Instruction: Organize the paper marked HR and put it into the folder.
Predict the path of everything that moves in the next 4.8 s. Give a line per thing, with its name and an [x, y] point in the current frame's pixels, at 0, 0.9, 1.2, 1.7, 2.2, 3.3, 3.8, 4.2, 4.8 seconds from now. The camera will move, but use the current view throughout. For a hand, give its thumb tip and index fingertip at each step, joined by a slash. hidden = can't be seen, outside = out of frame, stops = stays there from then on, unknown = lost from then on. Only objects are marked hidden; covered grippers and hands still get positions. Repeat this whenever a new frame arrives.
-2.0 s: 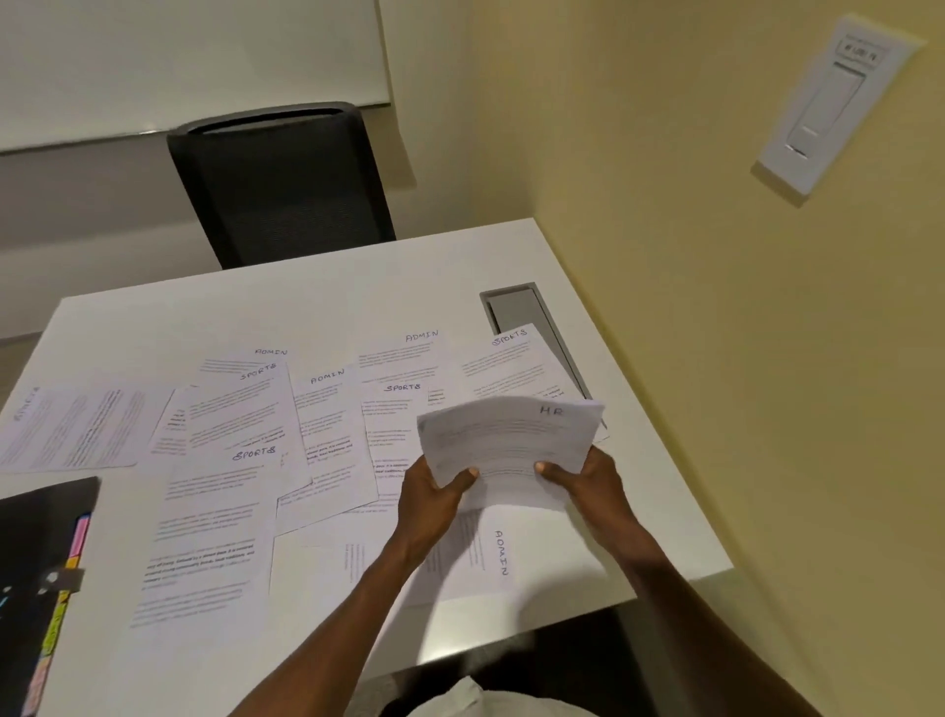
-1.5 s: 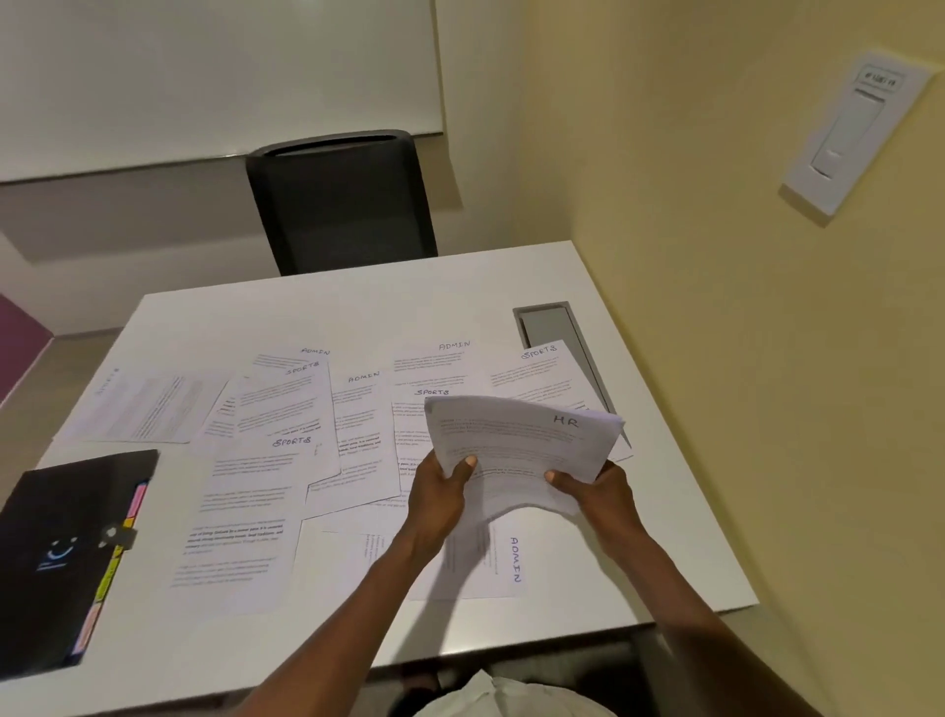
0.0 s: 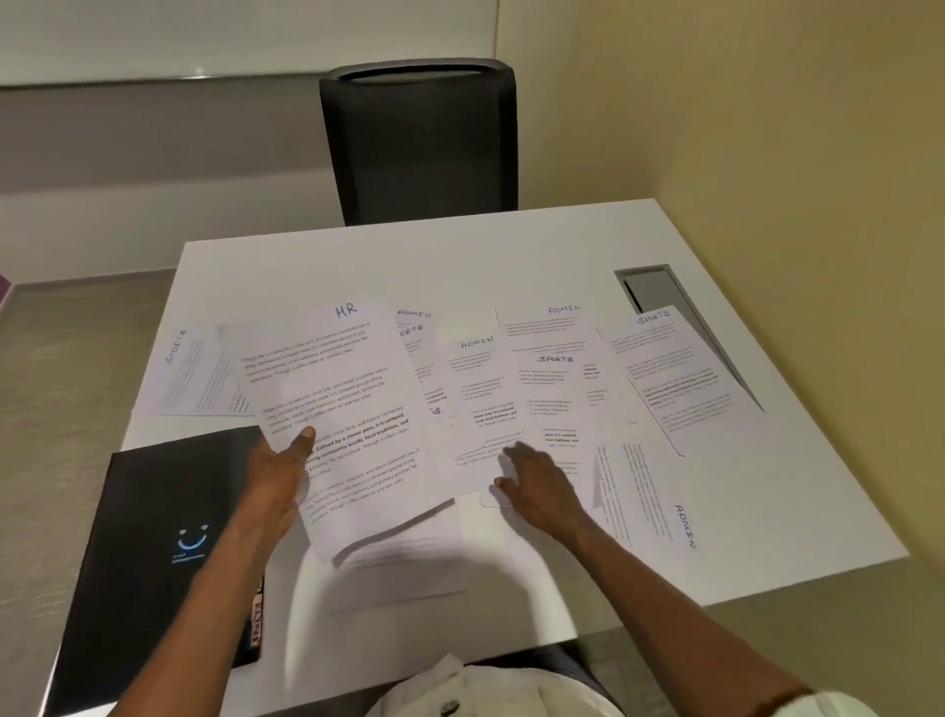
stack of papers marked HR: [340, 426] [346, 389] [361, 386] [392, 370] [402, 374] [393, 388] [419, 378] [424, 365] [428, 356]
single sheet marked HR: hidden hidden hidden [560, 396] [560, 396] [568, 441] [564, 479] [662, 376] [620, 354]
sheet marked SPORTS: [552, 421] [588, 411] [581, 415] [541, 413] [646, 366] stops
sheet marked ADMIN: [628, 500] [687, 482] [679, 471] [679, 471] [679, 471] [666, 495] [663, 523] [787, 466] [678, 417]
sheet marked ADMIN: [546, 334] [592, 320] stops
sheet marked SPORTS: [676, 377] [694, 367] [716, 364] stops
left hand: [312, 433]/[309, 417] [327, 400]/[321, 382] [343, 395]/[330, 378] [374, 378]/[370, 355] [385, 380]/[374, 358] [370, 396]/[370, 381] [401, 382]/[397, 372] [407, 371]/[400, 361] [407, 363]/[400, 350]
right hand: [499, 478]/[507, 458] [608, 443]/[640, 423] [607, 441]/[638, 425] [593, 443]/[605, 437] [681, 386]/[718, 362] [596, 523]/[595, 518] [601, 573]/[598, 564] [803, 421]/[807, 424] [596, 442]/[600, 426]

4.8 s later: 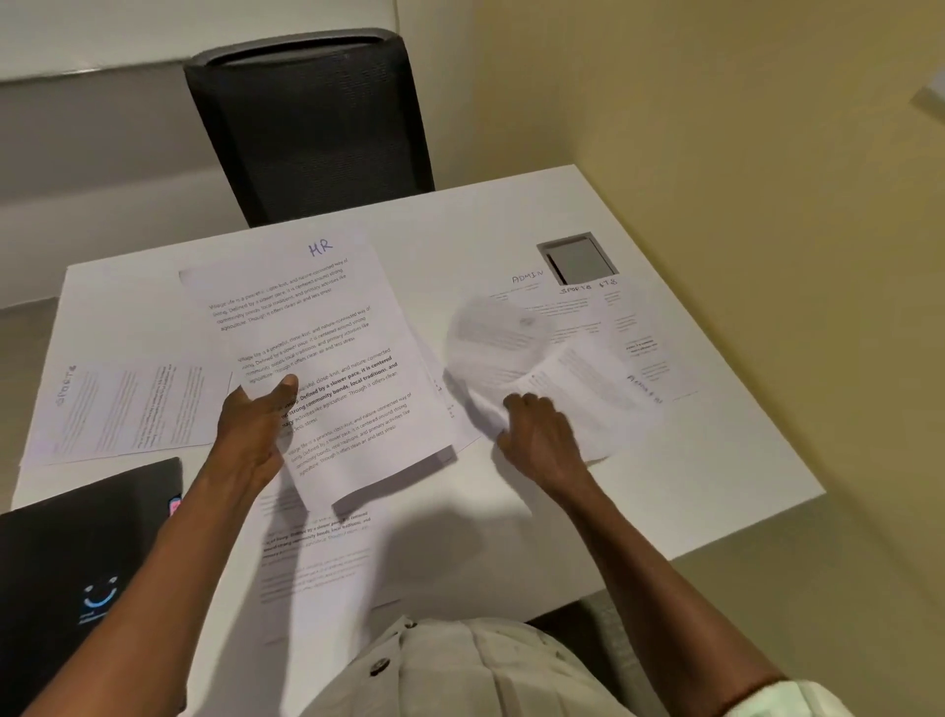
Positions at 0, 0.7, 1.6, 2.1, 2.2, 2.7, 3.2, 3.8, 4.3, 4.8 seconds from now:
stack of papers marked HR: [322, 367] [363, 358] [363, 371] [356, 377] [355, 378] [305, 382] [282, 369] [410, 443] [474, 414] [482, 447]
single sheet marked HR: [499, 347] [551, 333] [551, 333] [531, 353] [526, 354] [487, 280] hidden [56, 640] [446, 589] [556, 524]
sheet marked ADMIN: [588, 396] [550, 434] [639, 394] stops
left hand: [297, 379]/[291, 365] [341, 369]/[333, 357] [339, 381]/[334, 371] [330, 389]/[326, 379] [327, 389]/[323, 379] [275, 385]/[273, 374] [304, 374]/[303, 359] [315, 389]/[357, 396] [434, 417]/[421, 395] [444, 445]/[438, 431]
right hand: [513, 431]/[519, 412] [591, 435]/[644, 421] [568, 347]/[592, 330] [525, 405]/[552, 375] [528, 403]/[549, 374] [525, 340]/[526, 343] [461, 338]/[463, 329] [446, 427]/[460, 401] [514, 421]/[527, 396] [516, 457]/[523, 433]

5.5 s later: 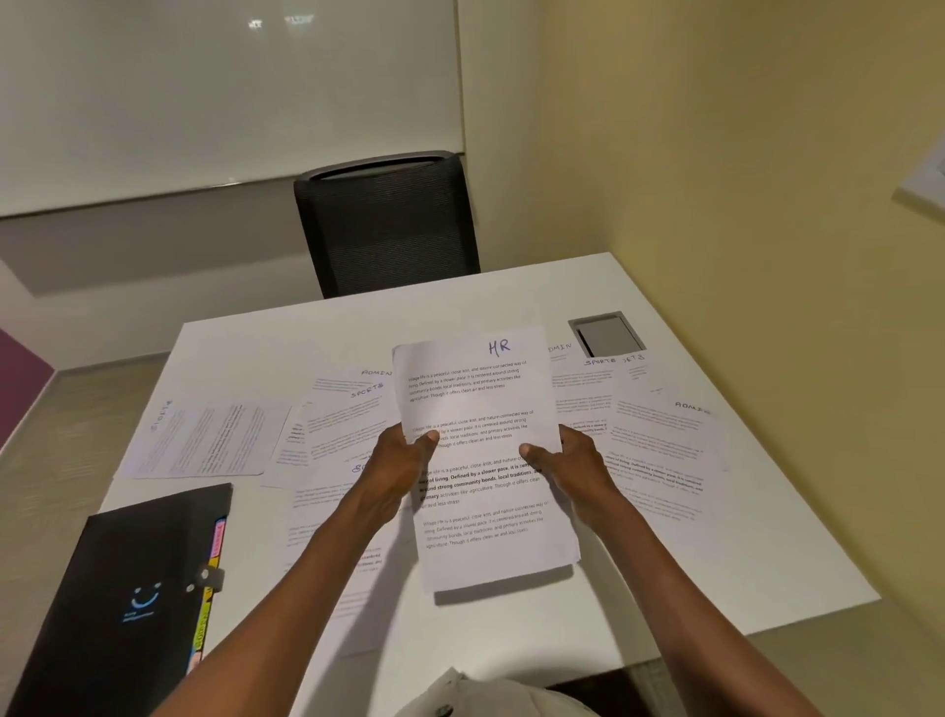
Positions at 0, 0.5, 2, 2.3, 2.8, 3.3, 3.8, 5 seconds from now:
stack of papers marked HR: [481, 455] [486, 453] [293, 468] [257, 511] [333, 503] [341, 509] [362, 514] [330, 509]
black expanding folder with colored tabs: [125, 606] [125, 606] [125, 606] [125, 606] [132, 613] [142, 611] [139, 612] [106, 611]
single sheet marked HR: [481, 452] [486, 449] [281, 469] [242, 513] [310, 506] [316, 510] [337, 514] [306, 510]
left hand: [434, 434]/[435, 429] [444, 460]/[436, 446] [251, 468]/[254, 452] [206, 503]/[226, 504] [180, 584]/[148, 582] [231, 563]/[182, 560] [223, 536]/[176, 532] [150, 519]/[149, 517]
right hand: [522, 451]/[522, 432] [522, 467]/[530, 446] [321, 460]/[332, 447] [280, 507]/[297, 482] [352, 506]/[376, 489] [361, 510]/[382, 496] [380, 513]/[401, 503] [353, 505]/[370, 496]

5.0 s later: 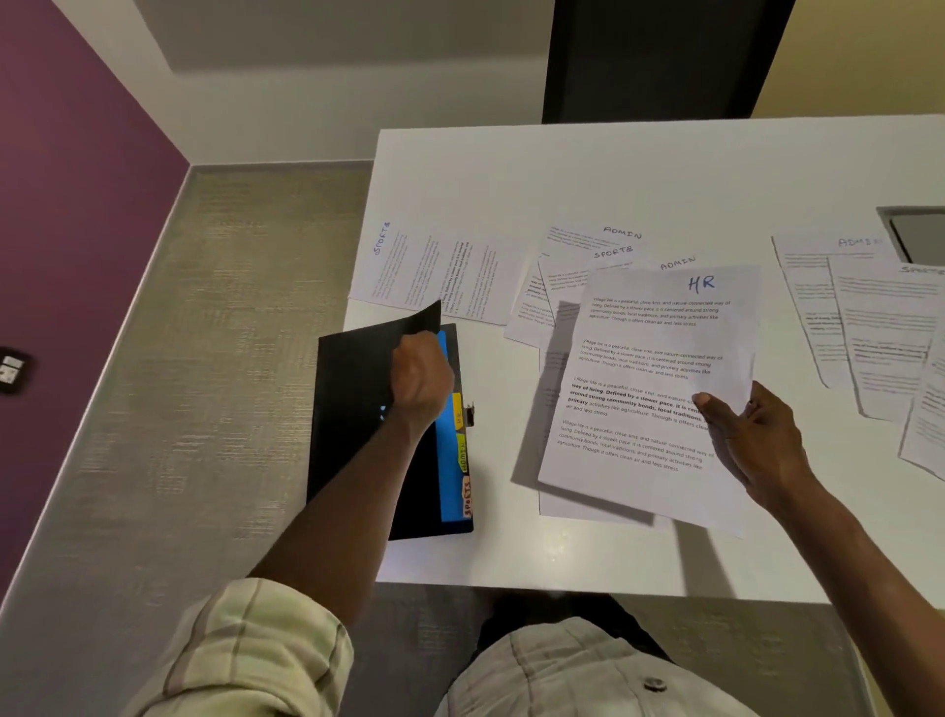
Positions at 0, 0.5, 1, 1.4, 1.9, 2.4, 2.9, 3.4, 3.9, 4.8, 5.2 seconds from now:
stack of papers marked HR: [653, 390] [629, 389] [504, 369] [471, 389] [435, 385] [431, 400] [438, 404] [440, 395] [439, 413] [445, 408] hidden
black expanding folder with colored tabs: [384, 429] [397, 429] [402, 420] [395, 427] [388, 429] [406, 430] [406, 431] [413, 434] [410, 430] [403, 429] [400, 434]
single sheet marked HR: [653, 390] [629, 389] [504, 369] [471, 389] [435, 385] hidden hidden hidden hidden hidden hidden
left hand: [434, 355]/[430, 352] [433, 351]/[432, 352] [430, 342]/[424, 350] [421, 343]/[410, 354] [412, 335]/[396, 339] [420, 336]/[401, 345] [426, 338]/[406, 340] [419, 348]/[407, 357] [423, 346]/[409, 349] [424, 346]/[417, 345] [457, 385]/[453, 388]
right hand: [699, 395]/[710, 388] [678, 395]/[692, 394] [544, 361]/[560, 363] [504, 376]/[514, 372] [451, 372]/[466, 358] [425, 411]/[436, 406] [442, 421]/[453, 425] [426, 404]/[446, 402] [462, 389]/[465, 405] [445, 426]/[454, 411] [528, 438]/[522, 427]

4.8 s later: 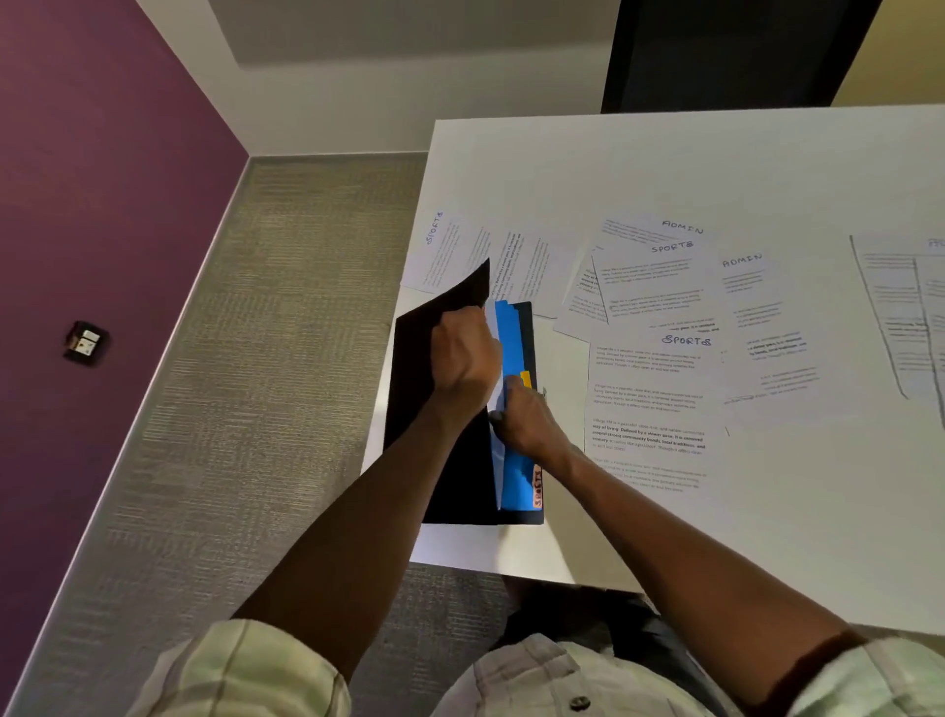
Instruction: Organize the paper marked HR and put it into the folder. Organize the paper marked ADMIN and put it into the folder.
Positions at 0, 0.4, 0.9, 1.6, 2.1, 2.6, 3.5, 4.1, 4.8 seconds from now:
sheet marked ADMIN: [768, 337] [768, 337] [768, 337] [768, 337] [768, 337] [772, 329] [779, 348] [845, 297] [676, 338]
left hand: [481, 333]/[474, 332] [509, 375]/[504, 377] [503, 441]/[483, 396] [499, 425]/[488, 386] [583, 365]/[571, 342] [629, 356]/[616, 338] [680, 379]/[655, 344] [813, 289]/[787, 320] [673, 321]/[663, 313]
right hand: [496, 414]/[505, 400] [579, 431]/[572, 420] [620, 441]/[614, 447] [724, 413]/[716, 421] [788, 372]/[773, 381] [794, 383]/[783, 380] [875, 371]/[873, 367] outside [829, 373]/[833, 389]

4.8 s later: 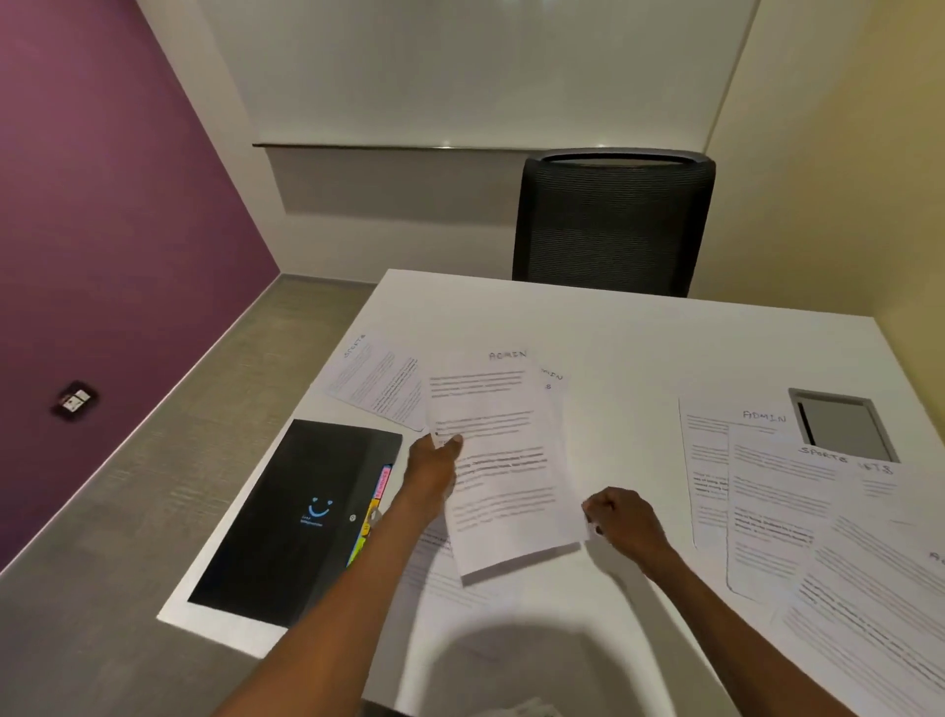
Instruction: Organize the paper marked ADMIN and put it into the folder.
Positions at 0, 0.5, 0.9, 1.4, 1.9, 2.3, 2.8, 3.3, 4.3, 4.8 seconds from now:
sheet marked ADMIN: [499, 461] [406, 409] [433, 397] [444, 388] [443, 386] [432, 372] [379, 322] [468, 382] [599, 431] [674, 459]
sheet marked ADMIN: [501, 374] [501, 374] [501, 374] [510, 392] [510, 395] [505, 351] [523, 273] [581, 381] [649, 460] [704, 464]
sheet marked SPORTS: [509, 419] [509, 419] [576, 440] stops
sheet marked SPORTS: [458, 591] [458, 591] [495, 543] [484, 541] stops
left hand: [459, 439]/[462, 434] [375, 394]/[376, 395] [404, 377]/[406, 375] [417, 362]/[421, 361] [418, 359]/[420, 356] [404, 349]/[408, 346] [353, 311]/[361, 303] [486, 360]/[498, 355] [606, 445]/[612, 429] [680, 468]/[654, 440]
right hand: [588, 506]/[588, 521] [563, 499]/[578, 472] [620, 458]/[624, 460] [532, 370]/[570, 368] [537, 375]/[554, 367] [536, 326]/[543, 326] [550, 235]/[560, 235] [598, 277]/[600, 264] [746, 321]/[793, 320] [745, 465]/[757, 448]

